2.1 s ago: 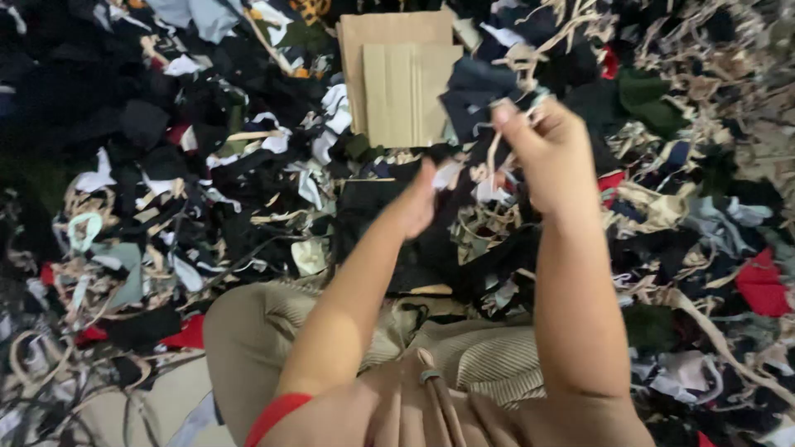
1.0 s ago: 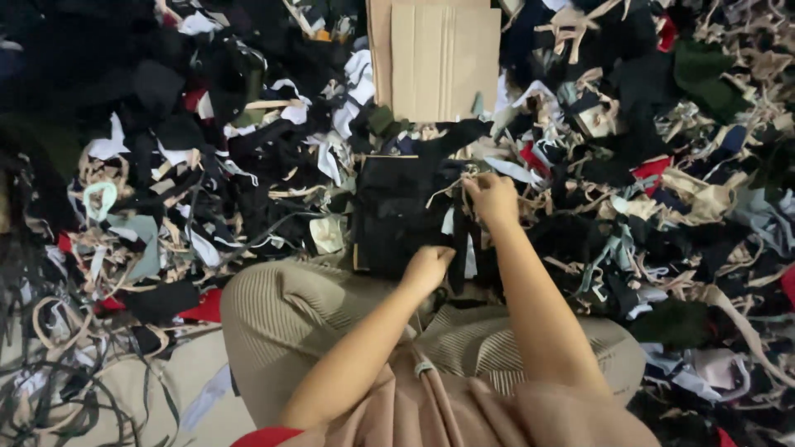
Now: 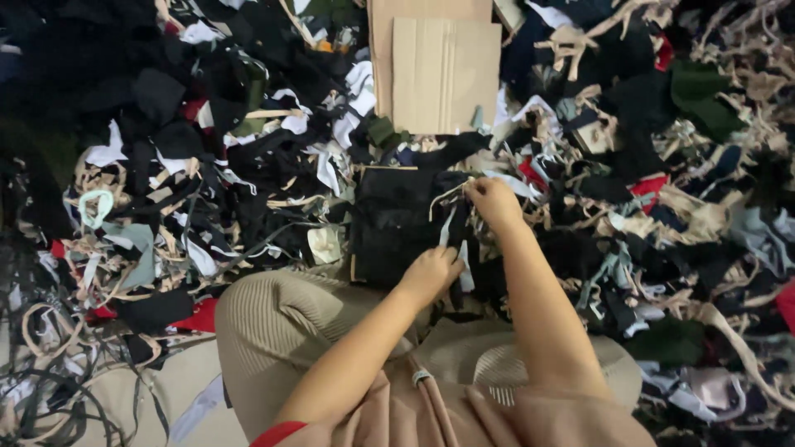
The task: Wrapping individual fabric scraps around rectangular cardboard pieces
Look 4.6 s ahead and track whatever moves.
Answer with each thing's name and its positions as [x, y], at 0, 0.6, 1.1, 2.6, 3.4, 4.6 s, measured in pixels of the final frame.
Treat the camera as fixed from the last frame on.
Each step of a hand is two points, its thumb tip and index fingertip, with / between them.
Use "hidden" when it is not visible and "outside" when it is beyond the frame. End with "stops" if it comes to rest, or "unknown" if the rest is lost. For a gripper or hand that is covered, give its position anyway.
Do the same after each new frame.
bunch of dark scraps with white and beige strips: [453, 227] [453, 226] [446, 226] [448, 233] [447, 233] [455, 245]
long wide black fabric piece: hidden hidden [541, 255] [541, 255] [541, 255] [503, 214]
left hand: [456, 267]/[460, 267] [446, 265]/[452, 256] [451, 294]/[447, 258] [447, 222]/[434, 208] [423, 256]/[415, 254] [427, 195]/[431, 191]
right hand: [466, 187]/[472, 188] [462, 180]/[463, 181] [437, 210]/[450, 185] [421, 283]/[427, 273] [437, 278]/[446, 277] [528, 180]/[517, 163]

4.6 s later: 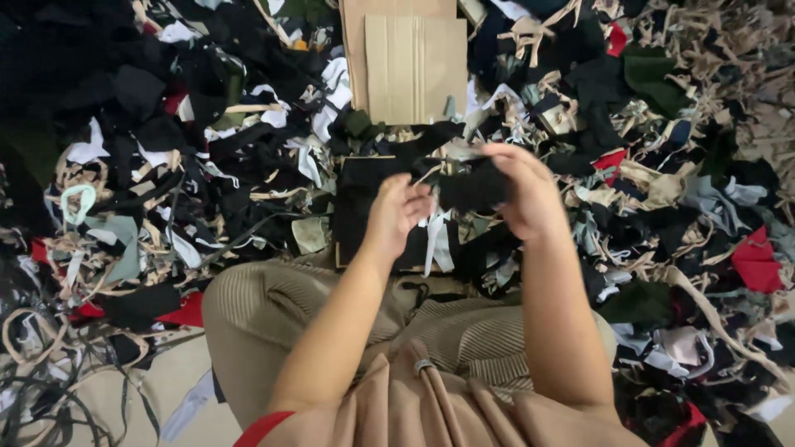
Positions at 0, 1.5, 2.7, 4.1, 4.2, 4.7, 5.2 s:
long wide black fabric piece: [475, 187] [610, 207] stops
bunch of white, gray and black scraps: hidden [471, 158] [525, 126] [436, 231] [433, 231] [431, 235] [424, 232]
left hand: [405, 179]/[408, 176] [451, 217]/[454, 207] [514, 114]/[511, 103] [412, 218]/[411, 216] [420, 230]/[415, 222] [406, 241]/[410, 226] [437, 274]/[434, 259]
right hand: [494, 154]/[484, 140] [484, 186]/[475, 164] [577, 144]/[602, 126] [448, 246]/[456, 234] [445, 241]/[453, 227] [456, 245]/[457, 229] [447, 228]/[451, 218]

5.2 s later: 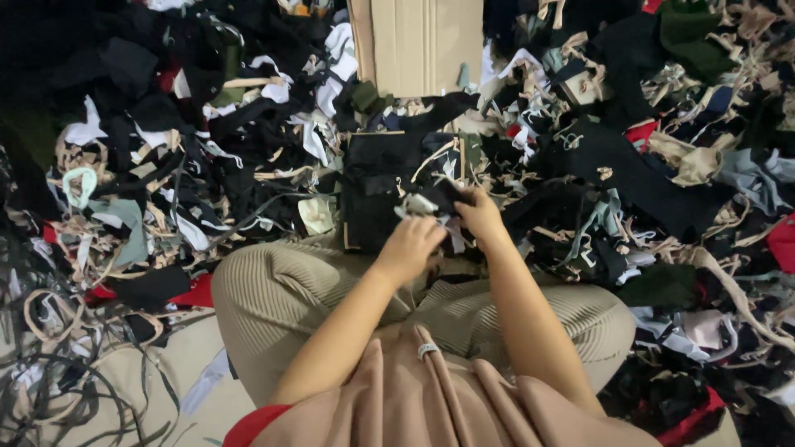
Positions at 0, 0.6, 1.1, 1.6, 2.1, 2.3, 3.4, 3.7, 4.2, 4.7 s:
olive-gray fabric scraps: hidden [476, 176] [476, 176] [476, 176] [484, 162] [515, 113] [427, 166] [425, 164] [421, 161] [417, 157]
left hand: [445, 248]/[442, 232] [439, 235]/[438, 235] [431, 233]/[426, 195] [443, 227]/[444, 195] [443, 228]/[444, 194] [460, 192]/[456, 173] [419, 174]/[418, 173] [413, 179]/[410, 176] [412, 175]/[411, 171] [434, 200]/[434, 170]
right hand: [456, 200]/[460, 189] [449, 215]/[461, 202] [445, 212]/[453, 201] [484, 194]/[464, 146] [509, 160]/[504, 160] [538, 129]/[539, 115] [444, 173]/[454, 169] [447, 170]/[446, 163] [439, 170]/[440, 148] [421, 188]/[431, 159]

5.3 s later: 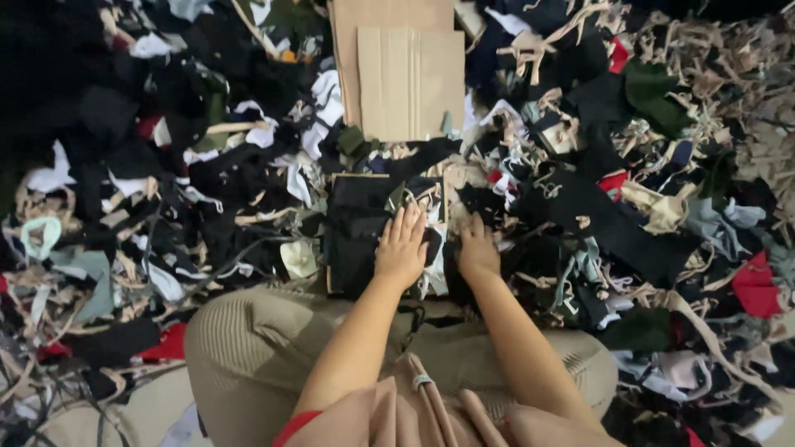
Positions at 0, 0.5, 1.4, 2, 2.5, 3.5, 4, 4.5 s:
small bunch of gray, beige and black scraps: [472, 211] [485, 171] [412, 187] [411, 188] [408, 198] hidden hidden hidden
small beige fabric strips: hidden [460, 196] [460, 196] [458, 177] [463, 211] [459, 185] [389, 195] hidden
left hand: [427, 245]/[424, 214] [431, 241]/[426, 208] [417, 227]/[415, 193] [444, 221]/[442, 183] [451, 246]/[435, 198] [436, 195]/[435, 187] [379, 210]/[381, 195] [377, 232]/[376, 207]
right hand: [469, 258]/[464, 221] [504, 185]/[492, 169] [419, 201]/[411, 198] [466, 191]/[450, 156] [467, 232]/[455, 220] [466, 206]/[471, 183] [386, 191]/[389, 184] [377, 212]/[378, 187]

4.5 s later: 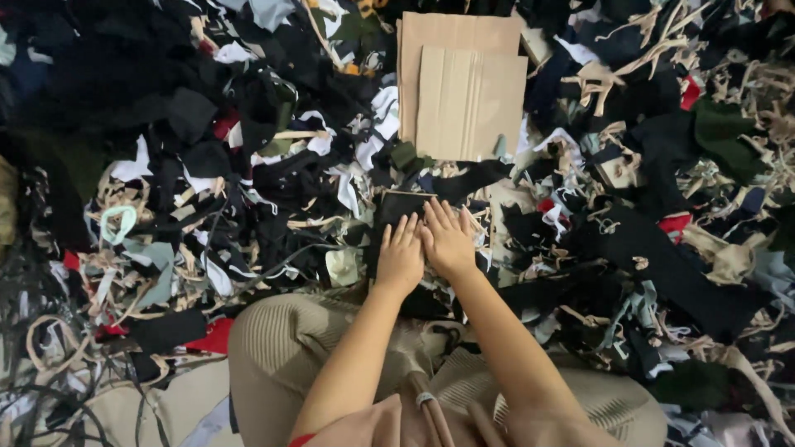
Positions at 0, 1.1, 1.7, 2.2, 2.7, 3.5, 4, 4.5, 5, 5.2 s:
bunch of white and black strips: hidden [336, 148] [377, 176] [430, 179] [428, 215] [432, 247] [432, 247] [432, 247] hidden hidden
looped beige cord: hidden hidden [299, 204] [312, 220] [312, 220] [366, 231] [276, 231] [276, 231] [276, 231] [284, 214]
dark navy scrap with pale trim: hidden hidden hidden hidden hidden [439, 230] [425, 210] [420, 208] [417, 206] [414, 204]
left hand: [419, 248]/[421, 223] [338, 164]/[323, 140] [313, 216]/[308, 197] [397, 195]/[396, 170] [420, 235]/[405, 213] [336, 237]/[350, 231] [418, 239]/[405, 204] [319, 238]/[310, 238] [356, 236]/[353, 240] [268, 217]/[254, 203]
right hand: [422, 229]/[425, 203] [348, 146]/[333, 135] [401, 170]/[400, 153] [445, 186]/[446, 167] [437, 250]/[441, 186] [435, 217]/[436, 199] [431, 205]/[438, 192] [428, 216]/[431, 200] [415, 212]/[420, 207] [423, 196]/[423, 183]

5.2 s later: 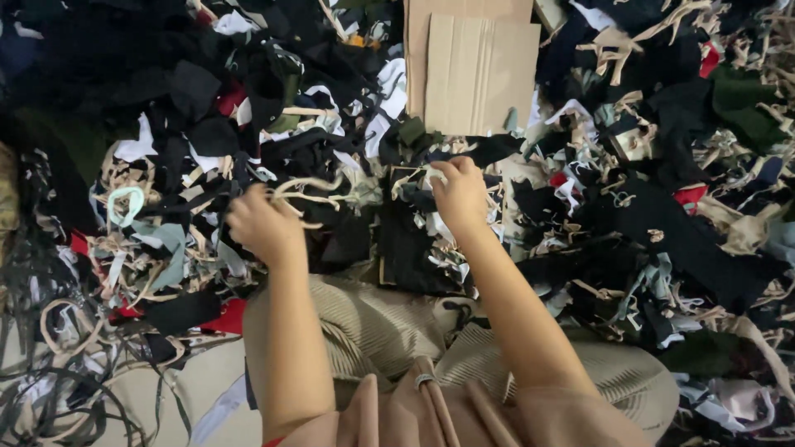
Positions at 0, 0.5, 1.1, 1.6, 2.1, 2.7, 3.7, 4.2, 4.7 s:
dark green and black scrap: [416, 134] [416, 134] [398, 146] [404, 137] [425, 90] [418, 208] [413, 238] [417, 222] [428, 222]
left hand: [278, 204]/[263, 190] [403, 210]/[403, 208] [383, 164]/[384, 138] [392, 159]/[374, 150] [432, 123]/[422, 108] [427, 214]/[411, 202] [390, 245]/[395, 221] [407, 186]/[398, 192] [420, 220]/[422, 223]
right hand: [435, 180]/[434, 166] [424, 197]/[427, 188] [394, 161]/[404, 135] [423, 135]/[419, 124] [414, 89]/[418, 90] [456, 222]/[451, 211] [432, 255]/[429, 244] [442, 259]/[429, 256] [429, 205]/[428, 187]

